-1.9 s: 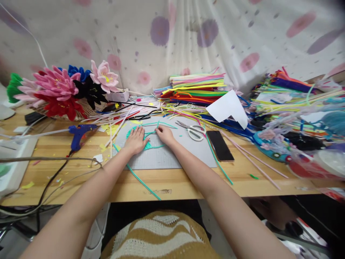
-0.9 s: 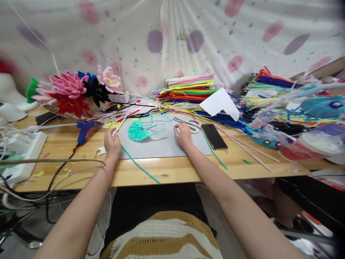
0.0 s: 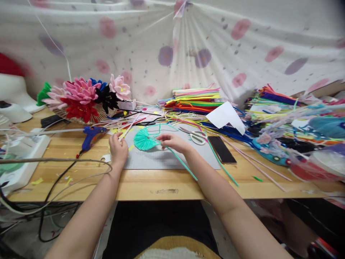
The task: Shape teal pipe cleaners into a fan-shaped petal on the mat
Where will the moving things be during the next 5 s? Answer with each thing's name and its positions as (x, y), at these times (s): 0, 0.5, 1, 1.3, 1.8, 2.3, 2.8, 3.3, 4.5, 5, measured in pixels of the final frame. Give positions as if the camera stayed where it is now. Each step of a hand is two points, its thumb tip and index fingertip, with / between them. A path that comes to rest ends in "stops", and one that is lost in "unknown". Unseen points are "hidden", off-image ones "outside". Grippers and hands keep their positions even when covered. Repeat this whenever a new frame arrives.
teal fan-shaped pipe cleaner petal: (144, 140) (146, 143) (154, 154) (153, 155) (156, 160) (155, 161) (154, 159) (156, 161) stops
long teal pipe cleaner: (177, 156) (183, 146) (180, 145) (179, 143) (175, 145) (176, 151) (176, 149) (178, 155) (182, 156) (182, 156)
left hand: (123, 139)/(123, 133) (148, 130)/(147, 129) (149, 139)/(147, 139) (149, 138)/(147, 138) (155, 144)/(153, 140) (151, 136)/(152, 137) (151, 138)/(148, 135) (149, 136)/(149, 133) (155, 143)/(152, 140) (156, 143)/(153, 140)
right hand: (160, 144)/(157, 140) (178, 129)/(177, 133) (176, 131)/(175, 130) (176, 131)/(174, 134) (166, 142)/(164, 145) (164, 146)/(163, 149) (156, 143)/(155, 141) (153, 147)/(153, 149) (159, 144)/(157, 144) (158, 146)/(155, 145)

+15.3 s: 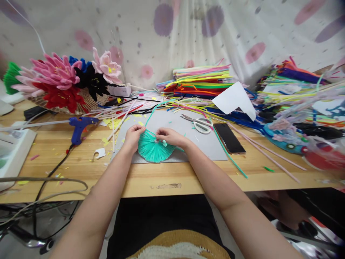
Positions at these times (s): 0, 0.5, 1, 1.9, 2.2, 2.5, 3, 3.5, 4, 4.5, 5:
long teal pipe cleaner: (178, 147) (174, 143) (172, 141) (179, 117) (184, 133) (174, 140) (175, 141) (173, 140) (173, 139) (182, 129) (164, 121)
right hand: (156, 136)/(157, 139) (155, 136)/(157, 138) (156, 135)/(157, 135) (159, 130)/(160, 130) (158, 140)/(158, 139) (156, 135)/(154, 134) (157, 137)/(155, 138) (156, 138)/(154, 139) (154, 141)/(154, 143) (169, 138)/(169, 139) (164, 124)/(160, 122)

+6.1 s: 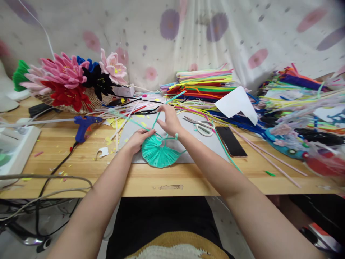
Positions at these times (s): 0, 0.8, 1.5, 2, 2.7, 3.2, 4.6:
long teal pipe cleaner: (141, 126) (132, 116) (132, 115) (139, 118) (143, 119) (141, 111) (170, 126)
left hand: (157, 131)/(156, 132) (154, 127)/(152, 127) (151, 125)/(149, 126) (151, 126)/(148, 127) (152, 128)/(149, 127) (151, 130)/(151, 128) (154, 130)/(151, 126)
right hand: (158, 121)/(157, 115) (156, 136)/(158, 137) (157, 136)/(156, 137) (154, 141)/(154, 139) (157, 138)/(157, 138) (145, 124)/(145, 125) (157, 130)/(159, 132)

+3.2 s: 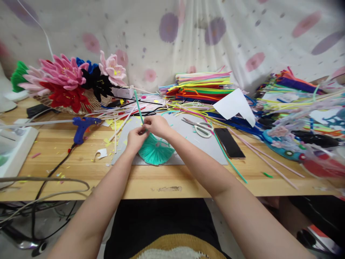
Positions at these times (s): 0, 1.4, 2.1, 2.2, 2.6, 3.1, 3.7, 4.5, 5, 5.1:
long teal pipe cleaner: (140, 113) (168, 127) (159, 119) (158, 119) (151, 120) (153, 115) (165, 114) (151, 115) (156, 116) (157, 115)
left hand: (149, 131)/(149, 129) (152, 131)/(150, 128) (156, 135)/(151, 130) (156, 135)/(151, 130) (157, 136)/(151, 128) (157, 137)/(148, 126) (157, 132)/(152, 128) (150, 130)/(145, 127) stops
right hand: (144, 125)/(144, 126) (156, 132)/(158, 133) (152, 124)/(153, 126) (153, 124)/(154, 126) (152, 126)/(154, 125) (152, 125)/(153, 125) (152, 121)/(160, 125) (153, 138)/(154, 140) stops

